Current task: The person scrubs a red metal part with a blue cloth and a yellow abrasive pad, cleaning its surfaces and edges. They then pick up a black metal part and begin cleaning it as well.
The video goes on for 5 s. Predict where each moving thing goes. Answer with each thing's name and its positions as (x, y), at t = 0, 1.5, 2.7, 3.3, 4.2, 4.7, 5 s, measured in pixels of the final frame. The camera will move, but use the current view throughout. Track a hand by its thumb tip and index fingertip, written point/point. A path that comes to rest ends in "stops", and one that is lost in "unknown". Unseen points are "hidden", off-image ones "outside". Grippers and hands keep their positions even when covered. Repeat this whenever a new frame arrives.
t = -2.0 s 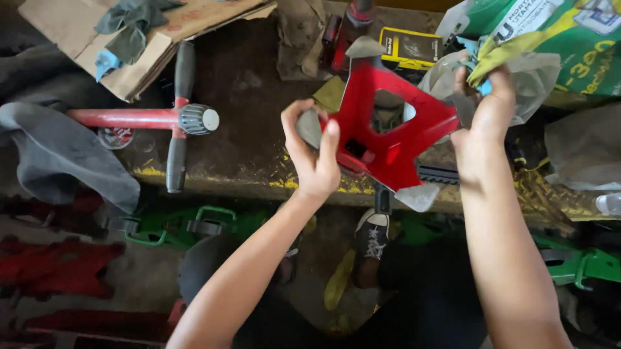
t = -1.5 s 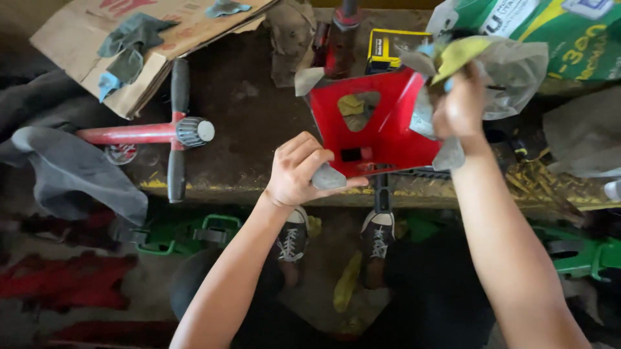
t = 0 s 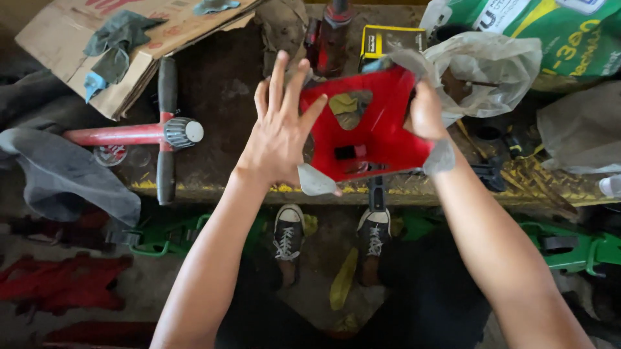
red metal jack stand base: (369, 126) (340, 101) (355, 96) (362, 101) (359, 105) (371, 109) (355, 105)
blue cloth and yellow abrasive pad bunch: (383, 68) (389, 136) (383, 111) (386, 113) (451, 87) (437, 93) (415, 166)
left hand: (342, 193)/(322, 95) (335, 152)/(294, 97) (344, 127)/(293, 75) (337, 116)/(322, 135) (336, 124)/(323, 141) (339, 128)/(327, 139) (328, 121)/(317, 138)
right hand: (416, 70)/(396, 65) (389, 124)/(393, 106) (401, 112)/(401, 104) (420, 86)/(418, 69) (448, 97)/(453, 79) (429, 101)/(424, 86) (421, 146)/(421, 137)

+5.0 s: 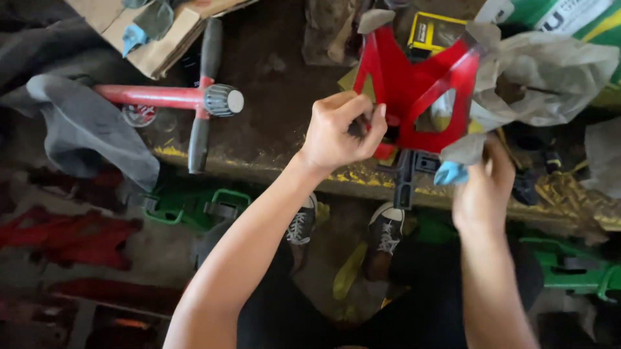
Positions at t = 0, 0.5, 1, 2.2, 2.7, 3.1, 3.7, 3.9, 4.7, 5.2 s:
red metal jack stand base: (415, 92) (401, 101) (402, 105) (398, 107) (387, 108) (387, 129) (389, 138) (389, 146) (389, 141) (390, 147)
blue cloth and yellow abrasive pad bunch: (456, 165) (456, 95) (461, 128) (472, 85) (469, 126) (490, 66) (493, 109) (488, 114) (510, 105) (473, 88)
left hand: (382, 106)/(367, 122) (376, 107)/(361, 129) (387, 133)/(371, 144) (338, 77)/(325, 71) (349, 57)/(345, 48) (373, 58)/(378, 55) (392, 68)/(397, 65) (396, 74)/(401, 71) (391, 69)/(395, 69) (388, 75)/(389, 71)
right hand: (467, 145)/(467, 136) (458, 96)/(447, 76) (455, 116)/(445, 106) (493, 57)/(476, 69) (489, 106)/(471, 128) (485, 48)/(472, 47) (478, 96)/(472, 103) (505, 84)/(480, 99) (493, 81)/(488, 105) (502, 64)/(474, 71)

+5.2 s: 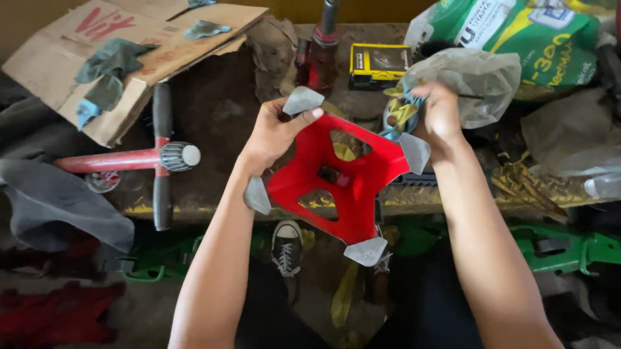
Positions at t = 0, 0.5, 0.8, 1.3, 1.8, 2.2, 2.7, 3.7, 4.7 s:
red metal jack stand base: (335, 176) (344, 174) (347, 179) (357, 169) (361, 180) (358, 132) (362, 140) (373, 153) (387, 161)
blue cloth and yellow abrasive pad bunch: (402, 109) (320, 100) (320, 98) (368, 62) (326, 49) (452, 141) (432, 149) (460, 124) (439, 118)
left hand: (318, 113)/(320, 108) (324, 113)/(287, 79) (324, 120)/(272, 74) (333, 114)/(336, 109) (334, 120)/(329, 120) (311, 107)/(305, 108) (311, 114)/(304, 105) (327, 147)/(319, 136) (360, 186)/(344, 180)
right hand: (421, 85)/(399, 94) (324, 77)/(302, 94) (312, 123)/(312, 114) (353, 54)/(347, 49) (318, 48)/(325, 64) (464, 137)/(468, 112) (450, 132)/(448, 154) (488, 116)/(465, 115) (445, 164)/(439, 125)

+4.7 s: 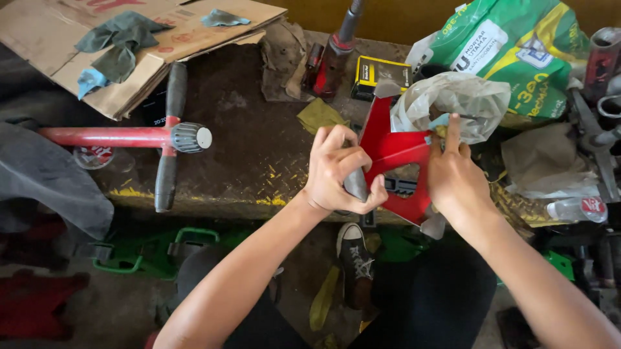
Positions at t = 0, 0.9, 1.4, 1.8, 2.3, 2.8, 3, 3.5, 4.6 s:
red metal jack stand base: (396, 160) (368, 129) (354, 121) (361, 127) (355, 125) (353, 126) (362, 127) (363, 132) (371, 145)
blue cloth and yellow abrasive pad bunch: (440, 128) (433, 175) (429, 149) (438, 193) (402, 86) (398, 91) (396, 91) (401, 96) (413, 122)
left hand: (376, 179)/(364, 171) (355, 147)/(342, 154) (340, 142)/(327, 153) (342, 148)/(329, 156) (350, 149)/(332, 159) (352, 156)/(336, 161) (362, 161)/(347, 166) (365, 162)/(351, 167) (380, 181)/(367, 181)
right hand: (442, 169)/(439, 134) (455, 175)/(448, 160) (420, 146)/(444, 127) (445, 171)/(469, 157) (383, 84)/(383, 67) (397, 106)/(395, 90) (401, 104)/(393, 74) (399, 99)/(394, 85) (424, 133)/(421, 126)

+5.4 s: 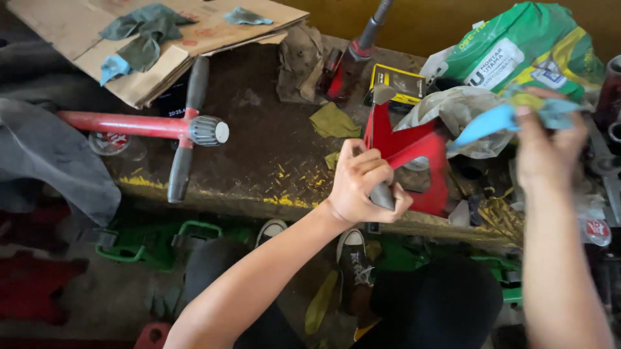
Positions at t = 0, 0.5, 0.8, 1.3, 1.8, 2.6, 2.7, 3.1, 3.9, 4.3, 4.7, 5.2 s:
red metal jack stand base: (408, 155) (414, 158) (423, 157) (416, 158) (406, 150) (379, 149) (378, 149) (374, 144) (388, 177) (424, 194) (454, 197) (367, 168)
blue cloth and yellow abrasive pad bunch: (519, 111) (463, 126) (473, 128) (469, 128) (460, 136) (455, 144) (457, 151) (445, 150) (377, 190) (388, 174) (402, 153) (426, 117)
left hand: (395, 187)/(386, 186) (400, 183)/(390, 182) (403, 185)/(394, 184) (401, 184)/(392, 182) (382, 157)/(374, 118) (339, 139)/(336, 150) (334, 127)/(332, 151) (303, 96)/(345, 127) (364, 126)/(380, 132) (426, 247)/(455, 175) (371, 168)/(362, 116) (390, 136)/(364, 109)
right hand: (518, 108)/(526, 97) (450, 125)/(451, 119) (461, 137)/(468, 118) (449, 132)/(464, 118) (482, 121)/(462, 115) (482, 117)/(466, 138) (485, 116)/(470, 145) (478, 113)/(459, 117) (394, 139)/(371, 146) (436, 135)/(429, 138) (525, 150)/(480, 123) (397, 165)/(420, 113)

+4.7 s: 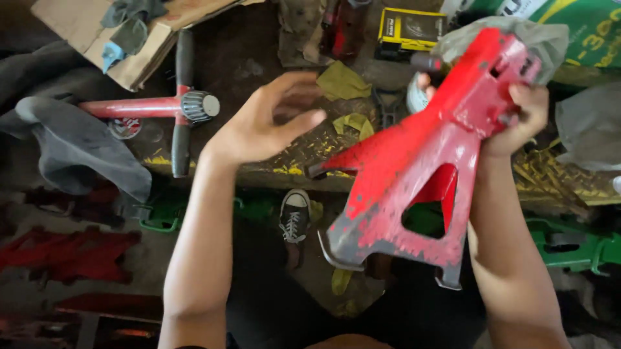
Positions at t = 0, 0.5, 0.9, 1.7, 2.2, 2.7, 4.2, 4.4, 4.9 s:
red metal jack stand base: (437, 155) (342, 132) (327, 120) (313, 116) (305, 117) (315, 115) (306, 119) stops
blue cloth and yellow abrasive pad bunch: (392, 111) (403, 66) (348, 79) (401, 63) (329, 68) (364, 91) (336, 142) (344, 144) (346, 101)
left hand: (326, 132)/(323, 75) (351, 94)/(338, 67) (329, 67)/(315, 67) (302, 52)/(289, 59) (271, 48)/(281, 60) (279, 39)/(311, 56) (289, 42)/(311, 75) (288, 41)/(308, 74) (293, 46)/(314, 72)
right hand: (517, 88)/(465, 62) (374, 126)/(398, 61) (329, 122)/(340, 81) (424, 54)/(403, 46) (333, 72)/(318, 70) (384, 63)/(363, 67) (337, 153)/(338, 128) (340, 151)/(345, 122) (343, 105)/(341, 86)

